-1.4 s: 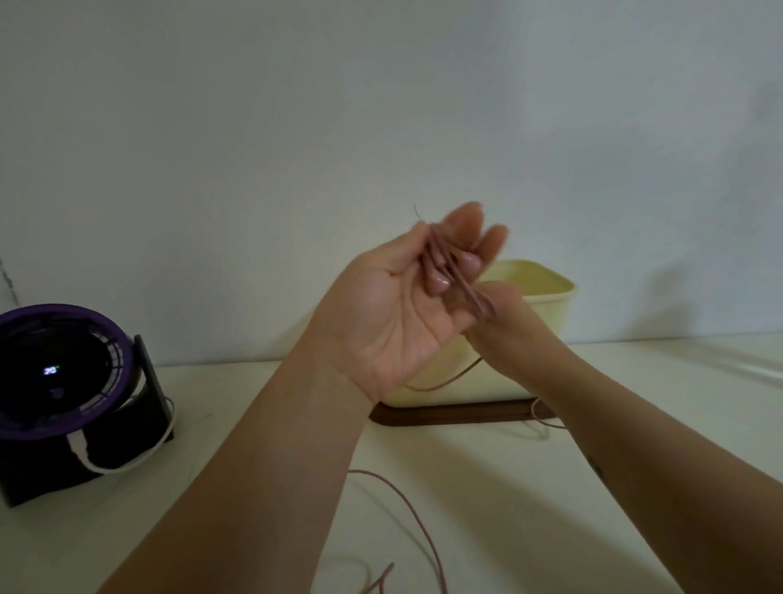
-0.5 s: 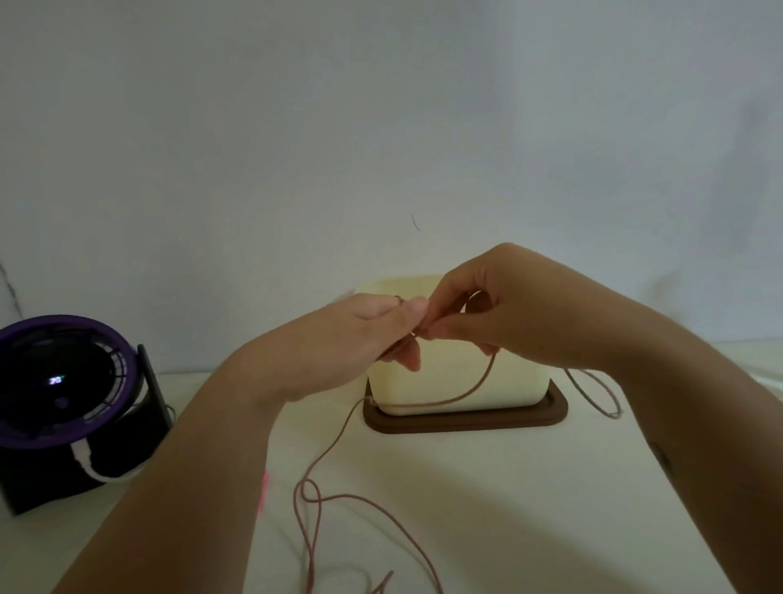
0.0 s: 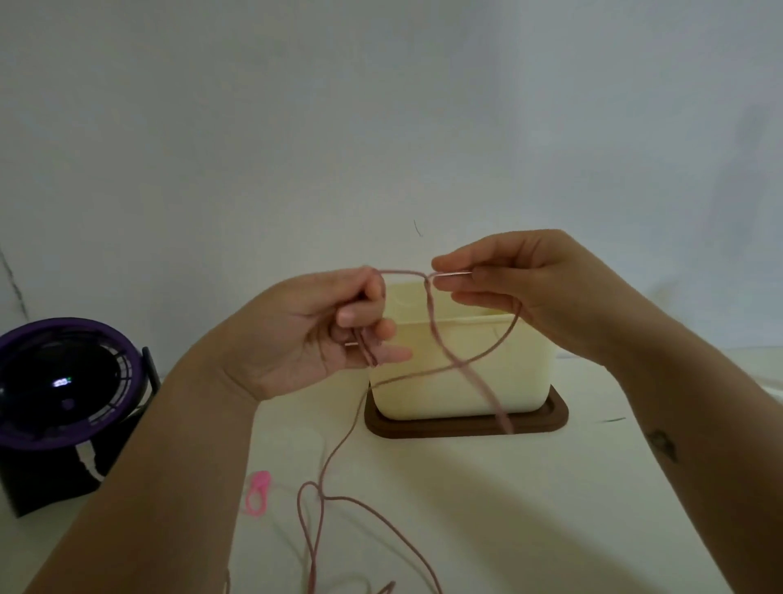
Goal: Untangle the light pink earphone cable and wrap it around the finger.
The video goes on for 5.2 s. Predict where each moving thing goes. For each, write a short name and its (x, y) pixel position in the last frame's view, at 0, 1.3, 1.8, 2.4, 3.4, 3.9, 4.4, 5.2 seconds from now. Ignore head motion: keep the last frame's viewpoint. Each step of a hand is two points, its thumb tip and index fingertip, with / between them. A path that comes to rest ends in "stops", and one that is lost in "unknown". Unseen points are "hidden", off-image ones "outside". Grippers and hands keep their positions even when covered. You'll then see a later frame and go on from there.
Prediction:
light pink earphone cable: (369, 328) (356, 285) (376, 289) (422, 380) (331, 268) (424, 292) (359, 275) (401, 249)
left hand: (386, 273)/(387, 296) (350, 227)/(372, 247) (388, 236)/(410, 270) (457, 325)/(478, 371) (334, 246)/(363, 254) (426, 229)/(499, 255) (353, 220)/(401, 236) (394, 193)/(470, 195)
right hand: (465, 278)/(440, 269) (469, 312)/(446, 321) (485, 235)/(470, 210) (422, 290)/(421, 308) (476, 241)/(462, 285) (445, 253)/(454, 303) (407, 323)/(411, 355) (437, 256)/(443, 300)

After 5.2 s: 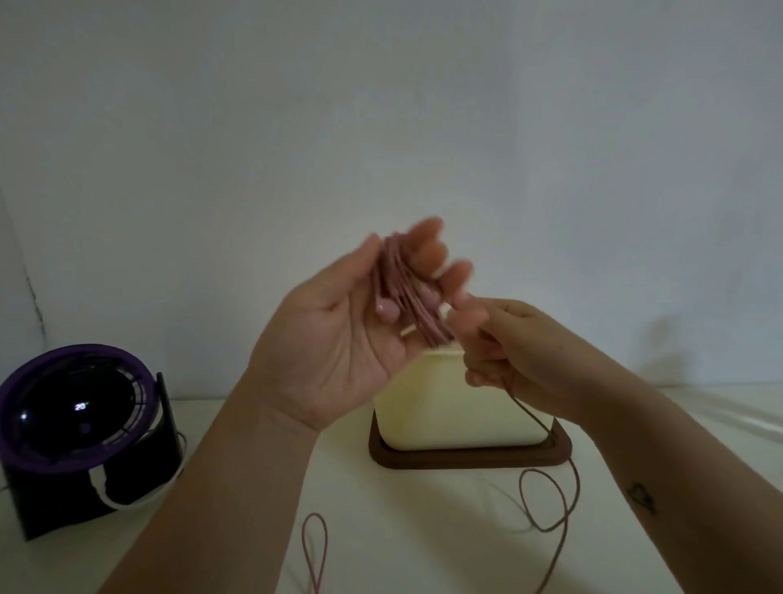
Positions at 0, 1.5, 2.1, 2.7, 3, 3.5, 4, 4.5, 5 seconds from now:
light pink earphone cable: (409, 291) (345, 284) (391, 363) (376, 323) (375, 348) (404, 367) (357, 348) (387, 349) (371, 293)
left hand: (403, 243)/(472, 246) (325, 243)/(346, 232) (395, 327)/(431, 368) (358, 287)/(395, 283) (364, 301)/(386, 302) (417, 321)/(434, 337) (370, 309)/(384, 338) (418, 293)/(429, 330) (354, 245)/(396, 239)
right hand: (443, 297)/(448, 338) (416, 381)/(407, 398) (460, 272)/(448, 298) (512, 238)/(502, 272) (535, 236)/(548, 254) (526, 266)/(545, 284) (466, 298)/(472, 278) (463, 288)/(444, 314) (400, 391)/(391, 416)

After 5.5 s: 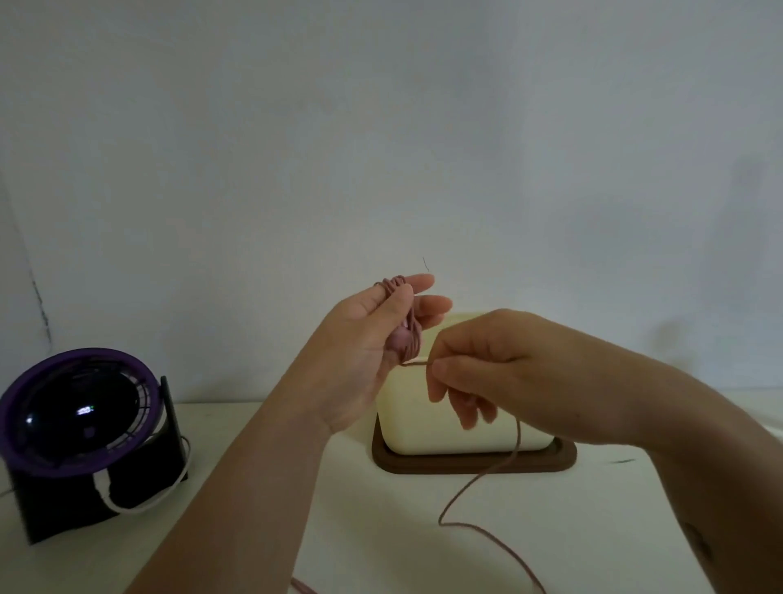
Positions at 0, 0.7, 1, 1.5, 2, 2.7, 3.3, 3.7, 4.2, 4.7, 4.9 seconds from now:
light pink earphone cable: (405, 323) (452, 368) (405, 300) (437, 360) (402, 300) (412, 348) (425, 352) (426, 305) (314, 290) (414, 350) (444, 355)
left hand: (407, 290)/(440, 288) (457, 306)/(504, 354) (384, 249)/(432, 249) (439, 305)/(483, 348) (377, 259)/(429, 251) (412, 308)/(455, 325) (434, 315)/(466, 333) (413, 249)/(485, 257) (281, 261)/(312, 240) (410, 294)/(458, 342) (428, 287)/(503, 349)
right hand: (428, 357)/(429, 404) (473, 265)/(468, 313) (414, 359)/(410, 399) (475, 262)/(465, 302) (406, 367)/(398, 401) (456, 296)/(450, 340) (470, 259)/(462, 299) (438, 311)/(444, 346) (438, 356)/(418, 404) (489, 252)/(475, 300) (489, 263)/(480, 302)

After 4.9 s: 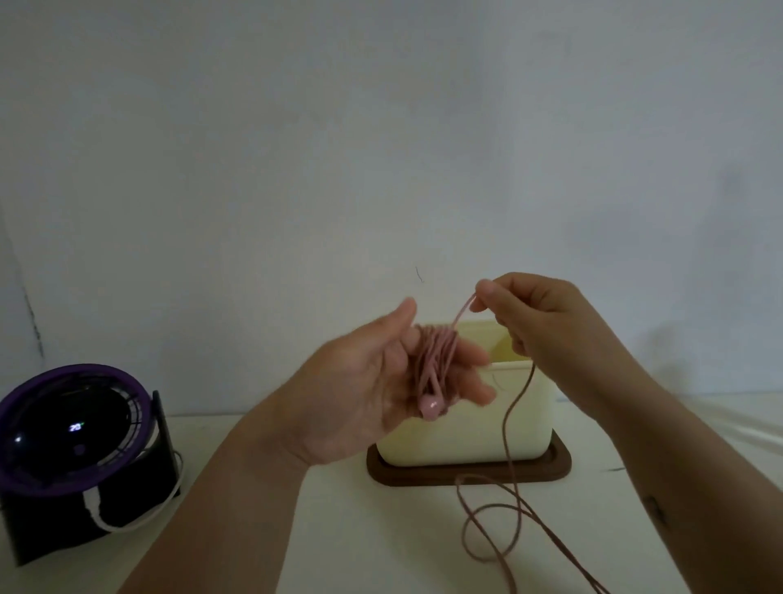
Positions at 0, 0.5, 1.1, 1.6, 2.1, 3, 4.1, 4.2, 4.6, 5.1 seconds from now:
light pink earphone cable: (433, 369) (367, 315) (406, 334) (360, 302) (409, 356) (274, 300) (414, 387) (414, 374) (341, 294) (404, 375)
left hand: (416, 302)/(490, 363) (361, 283)/(401, 290) (391, 269)/(443, 293) (381, 292)/(403, 302) (417, 298)/(451, 356) (229, 281)/(263, 254) (434, 346)/(445, 412) (422, 314)/(455, 373) (308, 254)/(354, 240) (412, 318)/(446, 372)
right hand: (477, 276)/(469, 315) (413, 341)/(413, 378) (421, 342)/(432, 385) (412, 394)/(419, 415) (446, 321)/(446, 344) (413, 380)/(411, 430) (544, 249)/(528, 286) (512, 279)/(503, 314) (404, 373)/(409, 415) (431, 302)/(438, 344)

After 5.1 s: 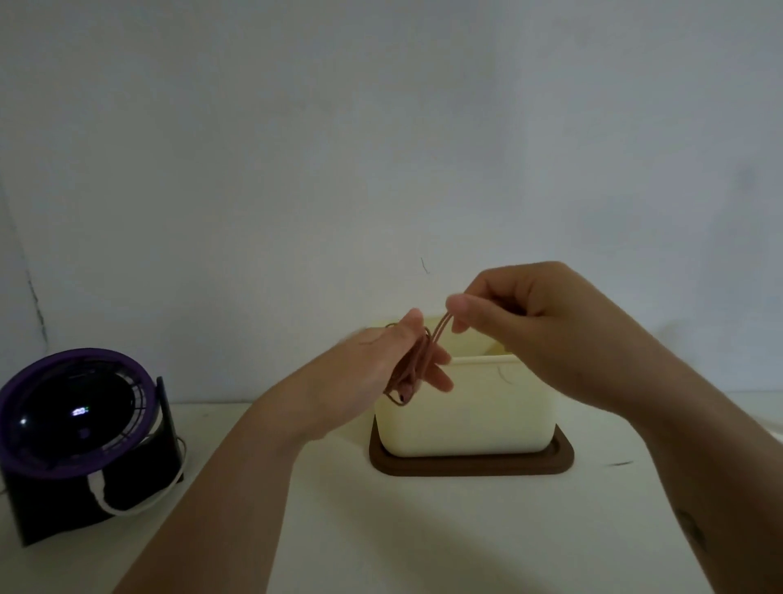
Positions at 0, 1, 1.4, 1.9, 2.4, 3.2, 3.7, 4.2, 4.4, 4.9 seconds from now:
light pink earphone cable: (412, 364) (391, 284) (397, 314) (420, 364) (435, 357) (450, 370) (437, 373) (448, 376) (440, 384) (432, 355)
left hand: (421, 307)/(453, 362) (372, 222)/(457, 242) (379, 267)/(431, 278) (432, 295)/(460, 377) (428, 284)/(454, 364) (443, 294)/(473, 372) (420, 289)/(463, 343) (445, 311)/(457, 342) (446, 365)/(447, 344) (433, 328)/(458, 324)
right hand: (443, 290)/(448, 332) (443, 289)/(440, 335) (433, 333)/(432, 363) (417, 360)/(432, 351) (404, 367)/(394, 327) (434, 316)/(444, 355) (408, 314)/(437, 353) (428, 316)/(447, 361) (417, 328)/(434, 376) (436, 361)/(419, 355)

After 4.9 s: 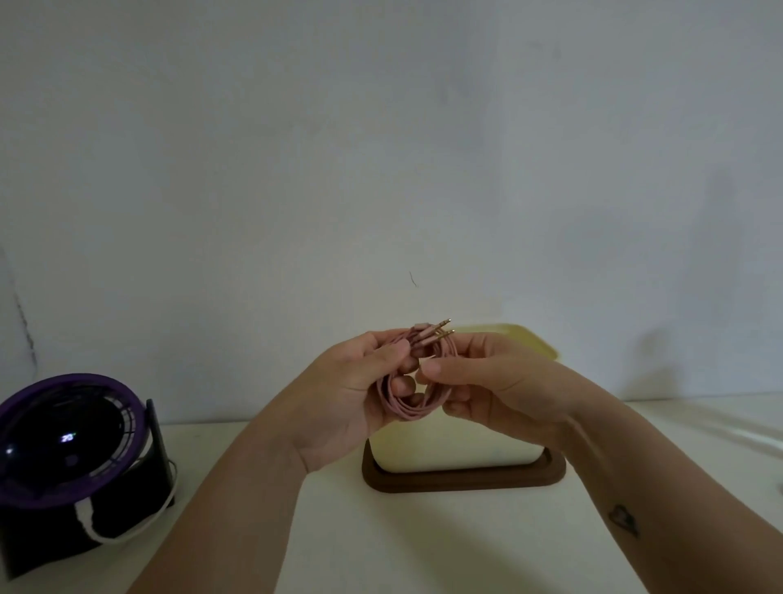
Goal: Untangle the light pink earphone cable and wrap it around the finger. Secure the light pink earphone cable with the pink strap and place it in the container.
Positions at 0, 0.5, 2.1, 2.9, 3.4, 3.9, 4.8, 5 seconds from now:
light pink earphone cable: (416, 372) (421, 349) (420, 407) (375, 439) (256, 537) (147, 527) (451, 457) (466, 467)
pink strap: hidden hidden hidden hidden hidden (258, 550) (494, 495) (509, 498)
left hand: (416, 345)/(442, 340) (409, 328)/(431, 322) (419, 380)/(441, 407) (398, 459)/(397, 455) (272, 551)/(259, 590) (170, 518)/(176, 539) (469, 451)/(498, 460) (487, 461)/(511, 465)
right hand: (418, 378)/(404, 372) (422, 347)/(420, 355) (375, 373)/(386, 400) (344, 414)/(366, 446) (201, 550)/(226, 542) (252, 529)/(257, 511) (489, 488)/(478, 476) (502, 489)/(493, 476)

